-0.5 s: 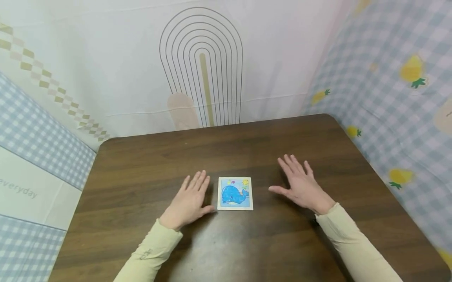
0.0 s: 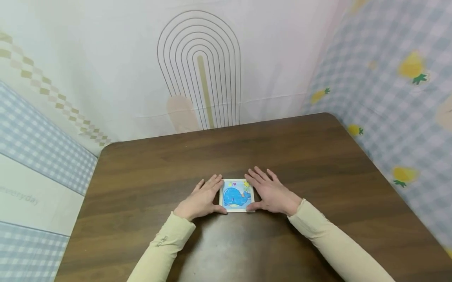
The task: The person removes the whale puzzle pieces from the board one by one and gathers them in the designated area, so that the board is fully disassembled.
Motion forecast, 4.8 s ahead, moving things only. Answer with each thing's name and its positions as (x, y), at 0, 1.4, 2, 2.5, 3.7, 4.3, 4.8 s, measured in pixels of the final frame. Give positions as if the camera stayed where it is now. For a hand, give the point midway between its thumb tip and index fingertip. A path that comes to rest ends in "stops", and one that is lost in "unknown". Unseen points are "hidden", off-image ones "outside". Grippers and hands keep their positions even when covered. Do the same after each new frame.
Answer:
right hand: (247, 191) (231, 188) (228, 190) stops

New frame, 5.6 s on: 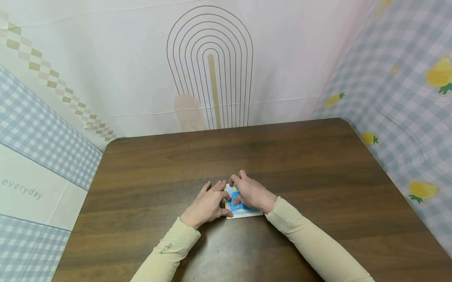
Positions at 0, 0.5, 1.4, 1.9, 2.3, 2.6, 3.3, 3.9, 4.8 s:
light blue corner puzzle piece: (232, 190) (231, 189) (232, 188) (232, 187) (262, 183) (274, 184) stops
right hand: (233, 193) (233, 193) (232, 193) (234, 186) (262, 180) (275, 183) stops

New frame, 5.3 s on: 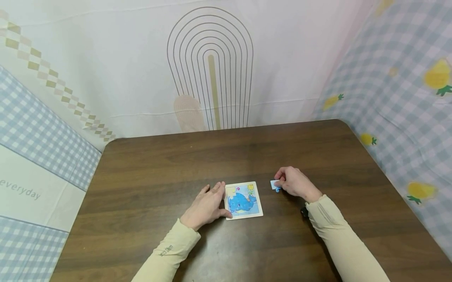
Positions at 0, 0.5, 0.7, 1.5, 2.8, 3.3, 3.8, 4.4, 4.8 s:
right hand: (278, 182) (278, 182) (277, 182) (246, 185) (244, 196) stops

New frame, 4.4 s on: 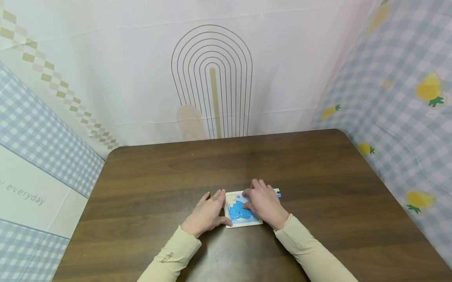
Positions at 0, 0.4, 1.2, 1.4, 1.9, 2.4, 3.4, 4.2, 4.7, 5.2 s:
puzzle piece with pink spot: (239, 197) (239, 197) (240, 199) (240, 199) (239, 200) (240, 200) (239, 199) (239, 200) (238, 199) (259, 184)
right hand: (244, 201) (242, 202) (242, 203) (242, 203) (241, 204) (240, 204) (240, 203) (240, 202) (241, 198) (263, 185)

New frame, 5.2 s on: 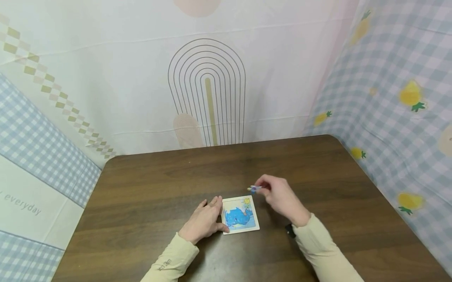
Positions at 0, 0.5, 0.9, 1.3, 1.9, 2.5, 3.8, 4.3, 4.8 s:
puzzle piece with pink spot: (254, 189) (292, 188) (290, 192) (288, 194) stops
right hand: (258, 189) (294, 185) (291, 190) (289, 191) (291, 192) (291, 194) (256, 195) (248, 209) (249, 212)

